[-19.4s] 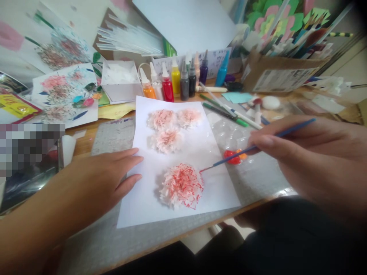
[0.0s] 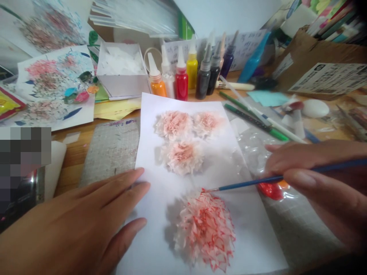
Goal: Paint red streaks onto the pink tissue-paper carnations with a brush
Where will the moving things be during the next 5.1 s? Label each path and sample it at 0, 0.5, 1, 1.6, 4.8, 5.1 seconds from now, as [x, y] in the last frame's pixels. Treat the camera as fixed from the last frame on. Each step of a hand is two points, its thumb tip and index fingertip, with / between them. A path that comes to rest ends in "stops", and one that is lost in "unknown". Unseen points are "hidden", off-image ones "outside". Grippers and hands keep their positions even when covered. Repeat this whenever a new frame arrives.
thin blue paintbrush: [288, 176] [289, 177] outside [343, 173] hidden hidden
white paper sheet with pink tissue carnations: [193, 180] [193, 180] [193, 180] [193, 180] [160, 211] [169, 251]
left hand: [130, 219]/[152, 189] [130, 219]/[153, 188] [143, 238]/[132, 217] [127, 263]/[130, 226] [246, 162]/[237, 151] outside/[280, 263]
right hand: [285, 181]/[274, 165] [299, 184]/[280, 165] unknown

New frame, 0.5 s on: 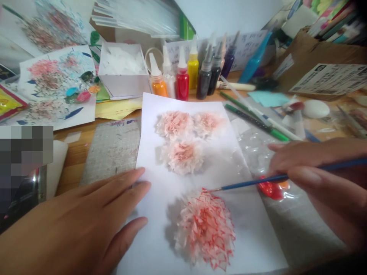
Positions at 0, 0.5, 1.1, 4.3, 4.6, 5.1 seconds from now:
thin blue paintbrush: [290, 176] outside [343, 173] hidden hidden hidden
white paper sheet with pink tissue carnations: [194, 180] [194, 180] [194, 180] [161, 213] [170, 258] [166, 231]
left hand: [131, 218]/[154, 188] [144, 237]/[133, 216] [128, 261]/[130, 225] [246, 162]/[237, 151] outside/[280, 262] outside

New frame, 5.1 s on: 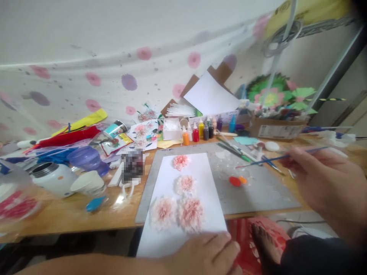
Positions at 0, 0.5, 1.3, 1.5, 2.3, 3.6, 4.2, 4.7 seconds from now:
thin blue paintbrush: [284, 157] [209, 149] [200, 156] [200, 157] [198, 157] [202, 156] stops
left hand: [236, 267]/[237, 259] [192, 229]/[193, 225] [167, 183]/[165, 190] [166, 184]/[165, 190] [170, 180]/[166, 189] stops
right hand: [285, 149]/[288, 155] [210, 144]/[218, 146] [198, 150]/[205, 154] [198, 152]/[204, 155] [198, 152]/[204, 154] [200, 153]/[205, 155] stops

